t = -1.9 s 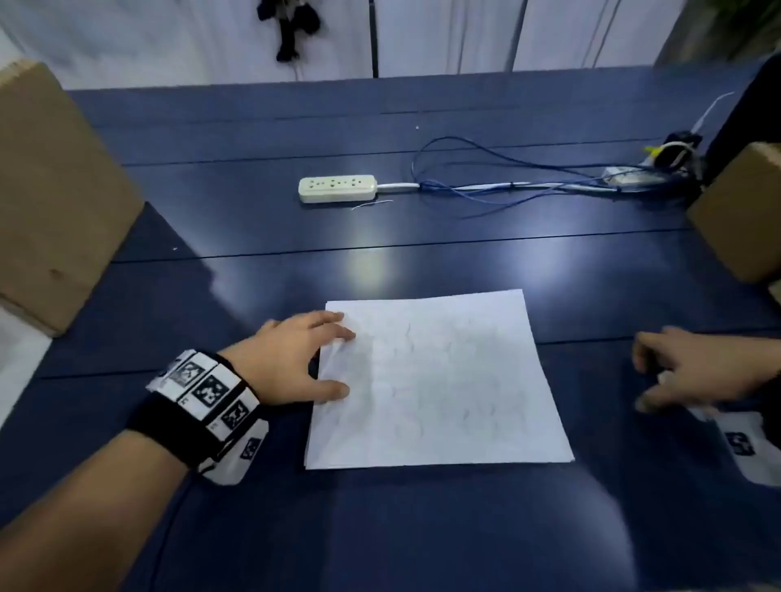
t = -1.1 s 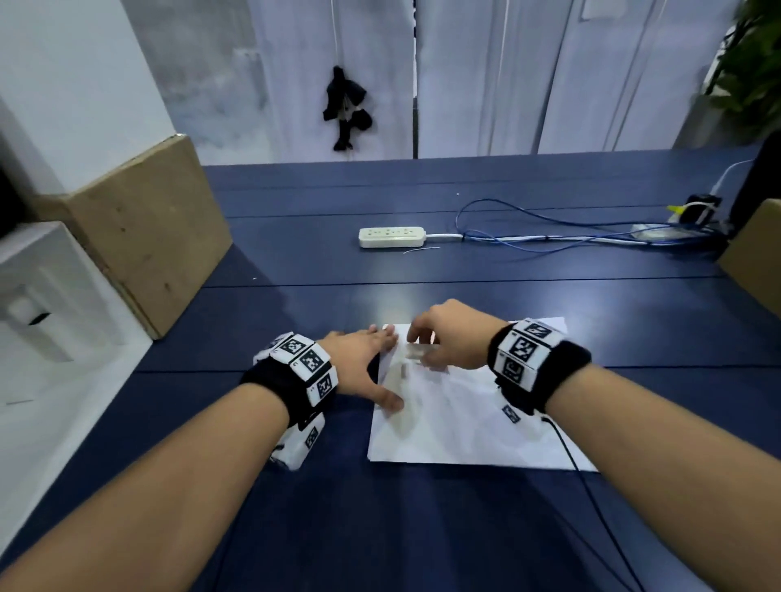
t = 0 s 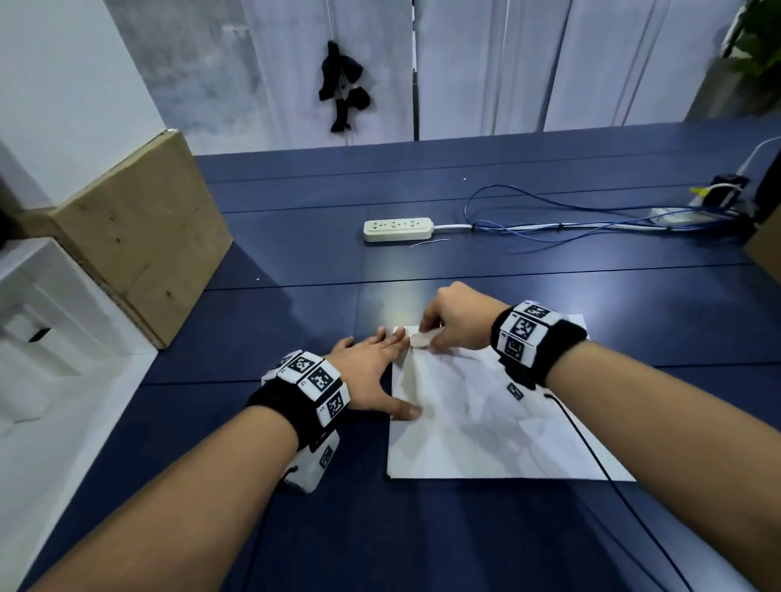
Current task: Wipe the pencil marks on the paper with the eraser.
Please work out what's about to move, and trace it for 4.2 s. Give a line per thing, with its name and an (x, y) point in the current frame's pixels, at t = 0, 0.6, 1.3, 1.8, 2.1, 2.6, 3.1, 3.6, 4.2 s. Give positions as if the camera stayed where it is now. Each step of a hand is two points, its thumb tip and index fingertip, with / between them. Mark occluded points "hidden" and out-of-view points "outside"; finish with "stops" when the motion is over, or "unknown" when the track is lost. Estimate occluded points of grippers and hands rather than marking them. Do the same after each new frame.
small white eraser: (423, 339) (426, 378) (437, 340) (434, 369) (436, 336) (431, 369) (440, 382) (434, 358) (442, 334)
right hand: (431, 349)/(422, 333) (438, 382)/(423, 367) (443, 350)/(437, 337) (447, 375)/(437, 361) (440, 345)/(439, 334) (445, 375)/(435, 361) (453, 390)/(440, 376) (446, 365)/(438, 354) (448, 345)/(444, 334)

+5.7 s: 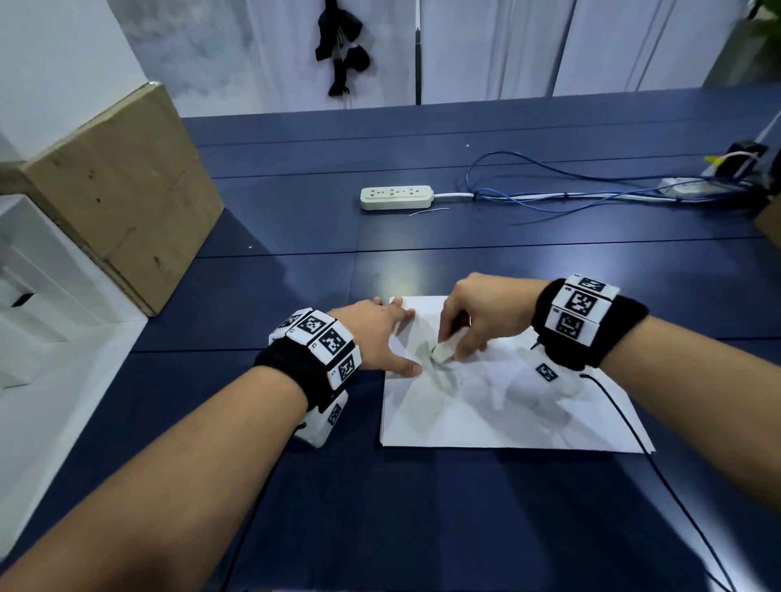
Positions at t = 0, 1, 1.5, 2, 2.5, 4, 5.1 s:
small white eraser: (445, 350) (444, 309) (440, 302) (445, 303) (446, 323) (451, 345) (450, 300)
right hand: (460, 355)/(447, 344) (450, 319)/(445, 305) (443, 312)/(440, 300) (449, 314)/(447, 302) (453, 332)/(448, 320) (463, 350)/(453, 339) (457, 311)/(454, 298)

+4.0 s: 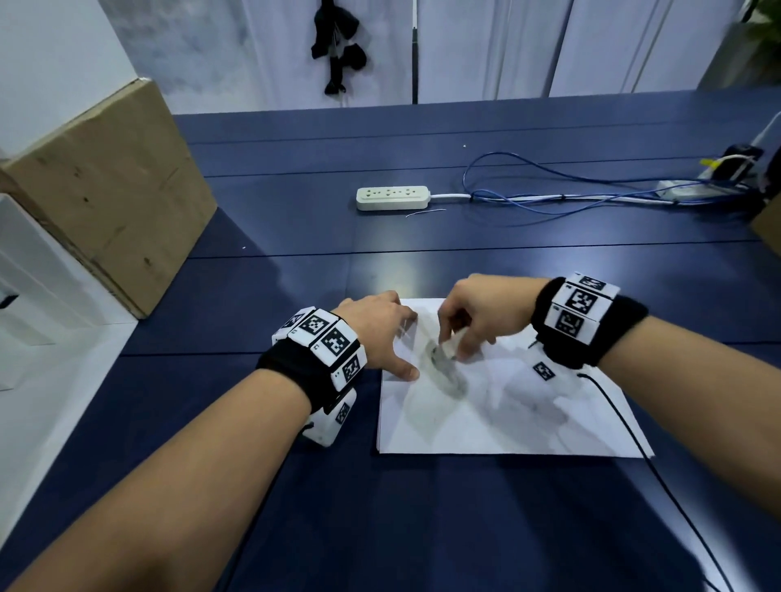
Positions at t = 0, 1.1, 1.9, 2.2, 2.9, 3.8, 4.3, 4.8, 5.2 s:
small white eraser: (448, 349) (447, 304) (444, 301) (446, 339) (454, 326) (456, 347) (460, 354) (456, 341) (457, 351)
left hand: (419, 375)/(410, 324) (418, 376)/(412, 320) (421, 375)/(422, 320) (433, 362)/(420, 322) stops
right hand: (460, 355)/(450, 343) (454, 315)/(451, 302) (451, 312)/(449, 299) (461, 343)/(452, 333) (463, 337)/(458, 325) (469, 355)/(463, 341) (475, 364)/(466, 350) (468, 350)/(458, 337) (471, 359)/(461, 346)

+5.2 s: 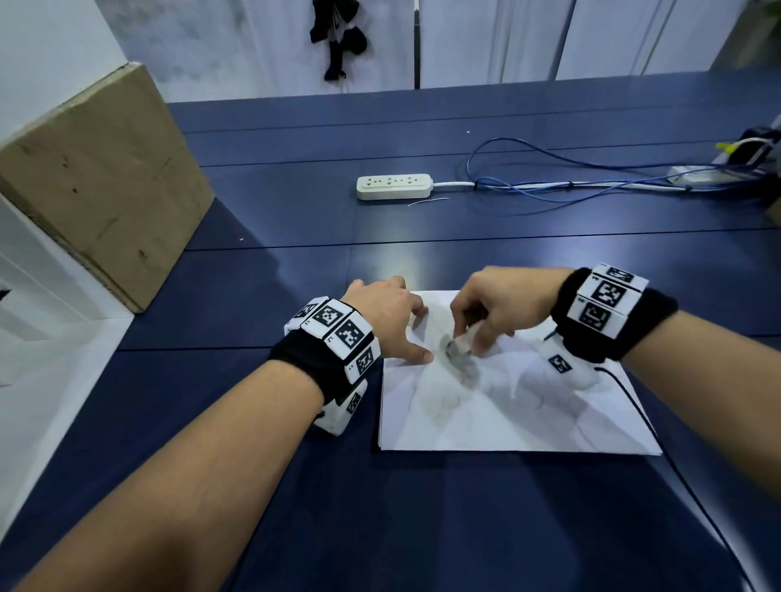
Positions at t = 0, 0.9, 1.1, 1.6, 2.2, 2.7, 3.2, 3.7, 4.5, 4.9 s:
small white eraser: (460, 345) (460, 321) (463, 312) (467, 337) (459, 315) (465, 289) (465, 291) (470, 317) (474, 299) (475, 301)
left hand: (435, 356)/(420, 317) (436, 355)/(437, 309) stops
right hand: (475, 353)/(465, 340) (472, 328)/(465, 316) (473, 323)/(471, 310) (484, 344)/(475, 331) (473, 323)/(466, 311) (472, 301)/(467, 287) (472, 302)/(470, 288) (482, 327)/(480, 313) (478, 310)/(481, 298) (484, 312)/(482, 298)

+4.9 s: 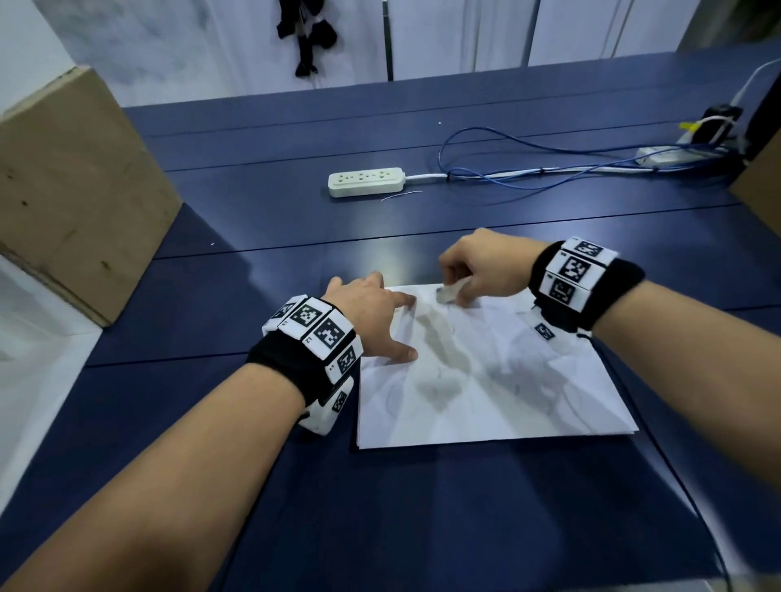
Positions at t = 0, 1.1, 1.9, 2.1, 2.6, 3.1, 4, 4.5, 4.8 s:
small white eraser: (449, 293) (449, 301) (456, 309) (456, 302) (458, 340) (447, 334) (457, 331) (457, 332) (429, 352)
left hand: (420, 352)/(414, 299) (420, 353)/(414, 301) (420, 353)/(414, 300) (420, 353)/(414, 298) (419, 354)/(413, 299) (414, 359)/(401, 300) (392, 377)/(389, 301) (384, 428)/(380, 338) (381, 423)/(380, 340)
right hand: (458, 304)/(455, 290) (459, 316)/(455, 299) (465, 321)/(459, 305) (468, 314)/(462, 299) (476, 342)/(464, 331) (463, 343)/(454, 330) (467, 337)/(460, 325) (464, 342)/(462, 329) (433, 366)/(432, 348)

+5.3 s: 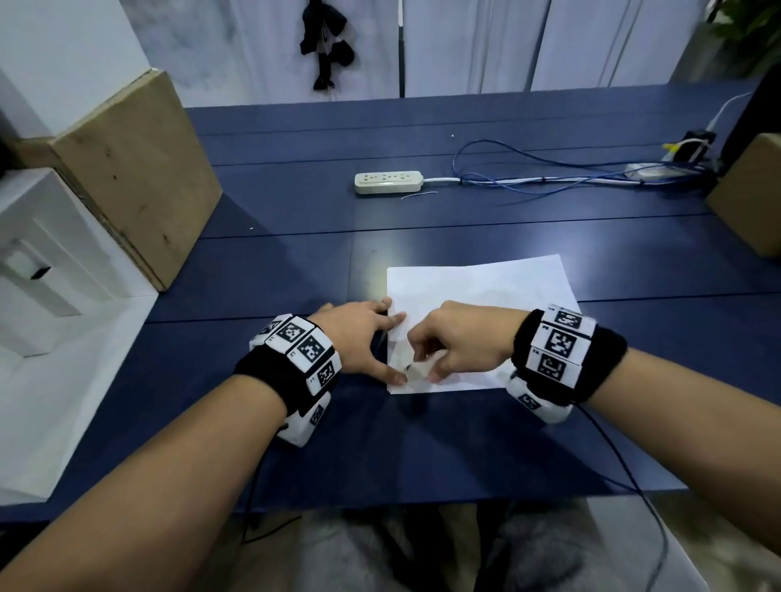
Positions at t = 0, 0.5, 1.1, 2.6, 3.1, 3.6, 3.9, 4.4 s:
small white eraser: (420, 369) (424, 362) (424, 321) (428, 326) (431, 312) (435, 348) (439, 305) (441, 323)
right hand: (429, 373)/(423, 361) (430, 369)/(422, 355) (424, 330)/(423, 318) (437, 332)/(431, 321) (433, 321)/(434, 310) (448, 352)/(440, 343) (443, 314)/(440, 302) (451, 331)/(443, 320)

